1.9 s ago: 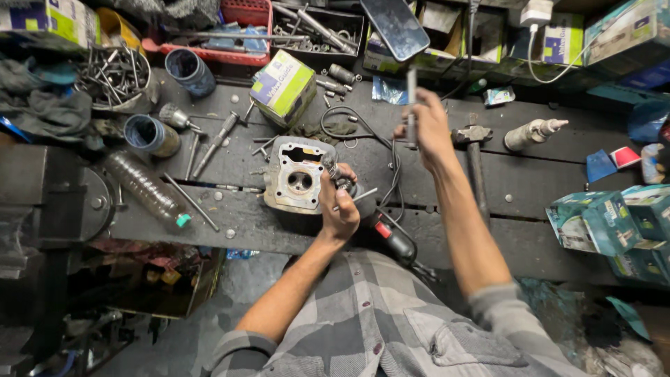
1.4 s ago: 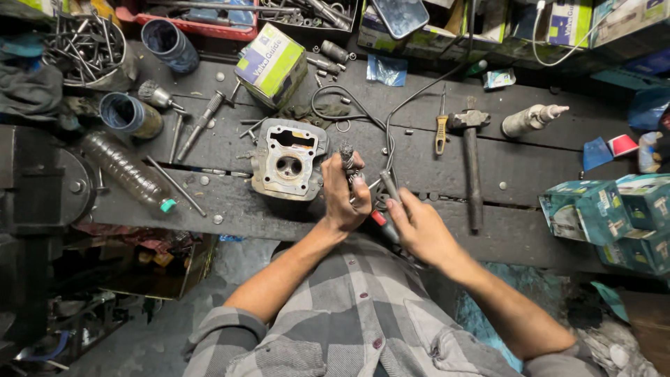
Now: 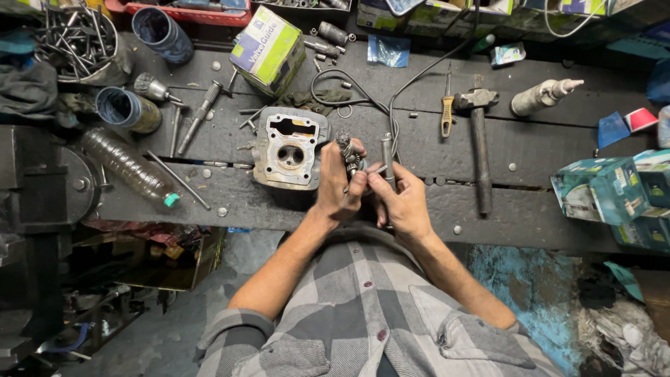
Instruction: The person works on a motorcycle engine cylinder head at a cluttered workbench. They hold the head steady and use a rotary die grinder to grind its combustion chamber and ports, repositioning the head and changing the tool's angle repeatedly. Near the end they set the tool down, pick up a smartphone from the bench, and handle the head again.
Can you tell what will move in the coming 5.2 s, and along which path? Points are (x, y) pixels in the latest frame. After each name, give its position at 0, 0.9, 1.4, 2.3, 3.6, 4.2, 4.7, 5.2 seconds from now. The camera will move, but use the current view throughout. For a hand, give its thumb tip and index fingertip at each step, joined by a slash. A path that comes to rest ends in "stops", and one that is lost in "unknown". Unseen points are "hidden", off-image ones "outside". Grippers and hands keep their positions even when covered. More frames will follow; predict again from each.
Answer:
grey corded drill-style grinder: (361, 183) (357, 174) (357, 169) (357, 179) (367, 189) (352, 171) (348, 182) (334, 165)
thick steel rod tool: (387, 168) (395, 175) (391, 188) (382, 191) (559, 253) (369, 197) (516, 157) (559, 121)
steel chuck key: (375, 172) (354, 184) (348, 182) (364, 177) (360, 173) (352, 174) (346, 176) (357, 174)
left hand: (366, 173)/(356, 147) (363, 183)/(354, 143) (363, 182)/(356, 141) (349, 168)/(345, 153) (343, 163)/(342, 151) (338, 163)/(338, 152) (329, 167)/(327, 152) (321, 163)/(321, 149)
right hand: (373, 177)/(370, 171) (370, 189)/(374, 181) (366, 191)/(373, 183) (378, 198)/(380, 206) (498, 221)/(471, 212) (380, 197)/(374, 206) (506, 160)/(513, 171) (355, 201)/(352, 182)

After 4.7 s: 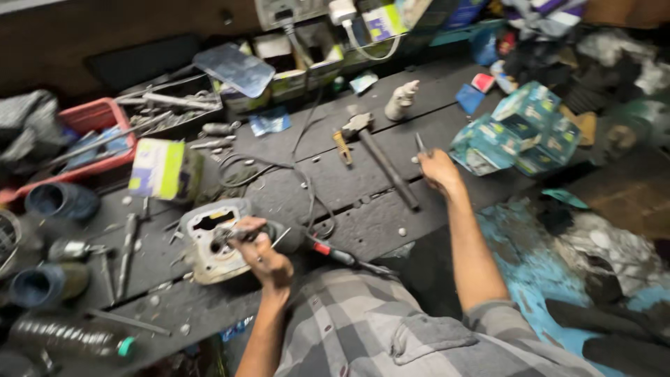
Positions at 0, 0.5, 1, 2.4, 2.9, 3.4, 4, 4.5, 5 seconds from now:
motorcycle cylinder head: (218, 241) (218, 241) (218, 241) (218, 241) (218, 241) (257, 257) stops
grey corded drill-style grinder: (288, 241) (267, 233) (274, 229) (368, 198) (394, 213) (372, 227) (355, 252) (317, 254) (253, 269)
thick steel rod tool: (422, 149) (429, 111) stops
steel chuck key: (278, 239) (279, 235) (286, 239) (411, 122) stops
left hand: (264, 237)/(257, 225) (253, 238)/(249, 226) (268, 235)/(250, 219) (323, 180)/(341, 184) (244, 279)/(179, 246) (263, 293)/(223, 253) (278, 296)/(230, 264) (284, 294)/(235, 262) (286, 293)/(237, 260)
right hand: (417, 154)/(427, 159) (297, 256)/(287, 241) (304, 232)/(295, 230) (377, 225)/(374, 175) (418, 240)/(402, 201) (401, 252)/(374, 207) (398, 272)/(342, 226) (367, 250)/(308, 237) (264, 242)/(239, 243)

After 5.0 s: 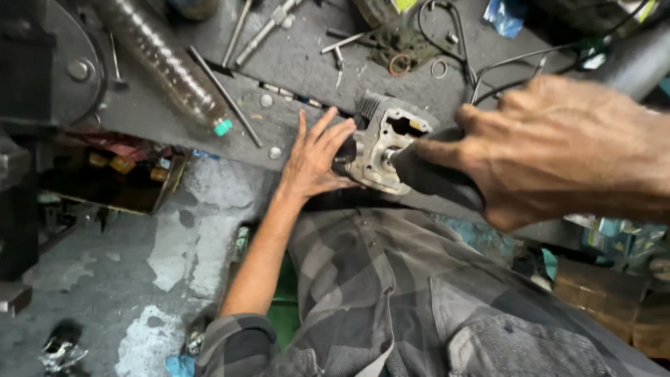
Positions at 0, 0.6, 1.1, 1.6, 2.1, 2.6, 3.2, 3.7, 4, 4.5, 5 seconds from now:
grey corded drill-style grinder: (434, 170) (510, 183) (466, 212) (454, 204) (438, 227) (449, 223) (469, 208) (483, 122) (445, 86) (451, 181) (499, 195)
left hand: (356, 184)/(350, 124) (347, 173)/(337, 117) (360, 186)/(339, 133) (361, 189)/(343, 135) (355, 189)/(343, 135) (354, 181)/(338, 127) (358, 186)/(344, 129) (356, 185)/(352, 133) (350, 185)/(350, 131) (351, 176)/(344, 121) (348, 175)/(339, 121)
right hand: (500, 166)/(428, 129) (544, 220)/(515, 153) (469, 250)/(485, 199) (477, 245)/(465, 177) (445, 273)/(454, 209) (439, 262)/(466, 215) (473, 246)/(484, 190) (518, 143)/(491, 102) (487, 112)/(490, 64) (491, 209)/(457, 148) (509, 230)/(511, 180)

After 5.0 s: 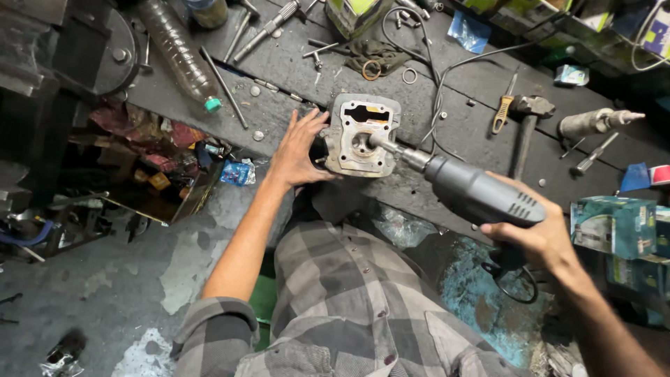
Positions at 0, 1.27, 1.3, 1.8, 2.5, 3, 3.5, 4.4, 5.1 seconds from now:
motorcycle cylinder head: (362, 136) (363, 143) (362, 142) (362, 134) (361, 136) (366, 140) (367, 141) (328, 132) (357, 146)
grey corded drill-style grinder: (476, 193) (369, 127) (374, 130) (432, 171) (439, 194) (450, 175) (403, 80) (505, 228) (439, 195)
left hand: (335, 178)/(325, 123) (343, 182)/(334, 127) (343, 182)/(334, 126) (334, 174)/(326, 118) (330, 176)/(325, 120) (339, 181)/(328, 129) (339, 181)/(331, 127) (359, 182)/(325, 169) (355, 195)/(321, 133)
right hand: (488, 229)/(489, 178) (418, 117)/(388, 109) (424, 121)/(386, 111) (455, 206)/(434, 149) (451, 230)/(455, 179) (474, 210)/(462, 156) (446, 102)/(428, 84) (512, 265)/(514, 221) (442, 229)/(455, 180)

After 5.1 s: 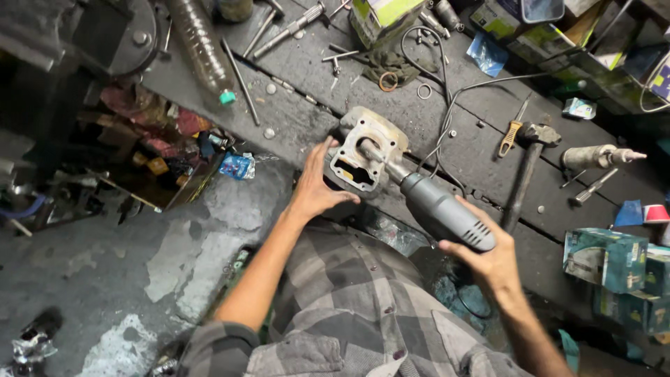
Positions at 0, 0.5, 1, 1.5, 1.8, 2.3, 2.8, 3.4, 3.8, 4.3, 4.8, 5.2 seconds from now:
grey corded drill-style grinder: (442, 212) (444, 118) (355, 128) (383, 203) (418, 191) (397, 72) (393, 185) (398, 223) (395, 236) (442, 228) (444, 139) (360, 94)
left hand: (358, 202)/(331, 138) (351, 202)/(337, 147) (346, 199)/(334, 157) (343, 197)/(326, 146) (343, 199)/(326, 145) (346, 198)/(328, 144) (336, 178)/(328, 149) (363, 206)/(326, 167) (361, 204)/(326, 167) (332, 210)/(326, 123) (331, 212)/(330, 123) (329, 210)/(328, 128)
right hand: (441, 245)/(458, 198) (466, 137)/(451, 105) (335, 137)/(338, 100) (396, 249)/(396, 178) (419, 223)/(432, 174) (432, 99)/(416, 82) (332, 224)/(322, 176) (397, 255)/(418, 198) (391, 270)/(419, 221) (445, 262)/(456, 217) (475, 163)/(458, 134) (442, 158)/(421, 129)

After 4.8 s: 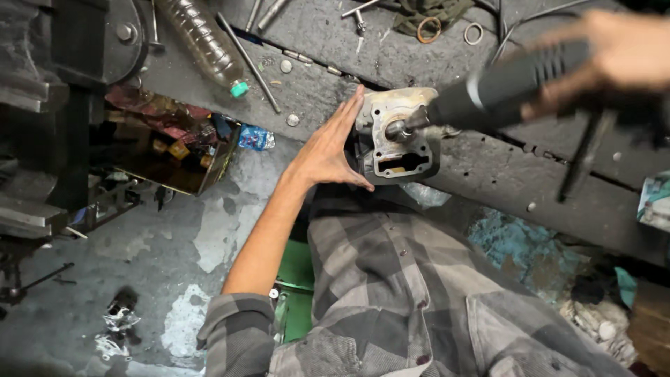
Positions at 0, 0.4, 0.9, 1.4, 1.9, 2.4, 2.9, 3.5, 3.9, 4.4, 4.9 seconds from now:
motorcycle cylinder head: (398, 136) (402, 137) (404, 132) (400, 136) (404, 138) (399, 149) (410, 129) (399, 129) (396, 128) (394, 134) (396, 140)
grey corded drill-style grinder: (497, 89) (394, 55) (434, 188) (543, 213) (485, 188) (390, 129) (467, 157) (520, 213) (468, 195) (504, 201) (475, 203)
left hand: (369, 191)/(358, 93) (368, 190)/(355, 98) (368, 188)/(365, 91) (368, 190)/(357, 96) (373, 192)/(359, 103) (375, 184)/(366, 98) (377, 176)/(372, 99) (358, 82)/(377, 64) (359, 57)/(396, 63) (352, 70)/(381, 66) (368, 78)/(396, 75)
right hand: (540, 117)/(513, 80) (504, 125)/(472, 88) (455, 233)/(418, 173) (556, 245)/(549, 191) (517, 229)/(495, 156) (459, 106)/(439, 79) (530, 180)/(466, 123) (521, 247)/(543, 202) (468, 232)/(491, 179) (500, 238)/(524, 184) (478, 242)/(494, 186)

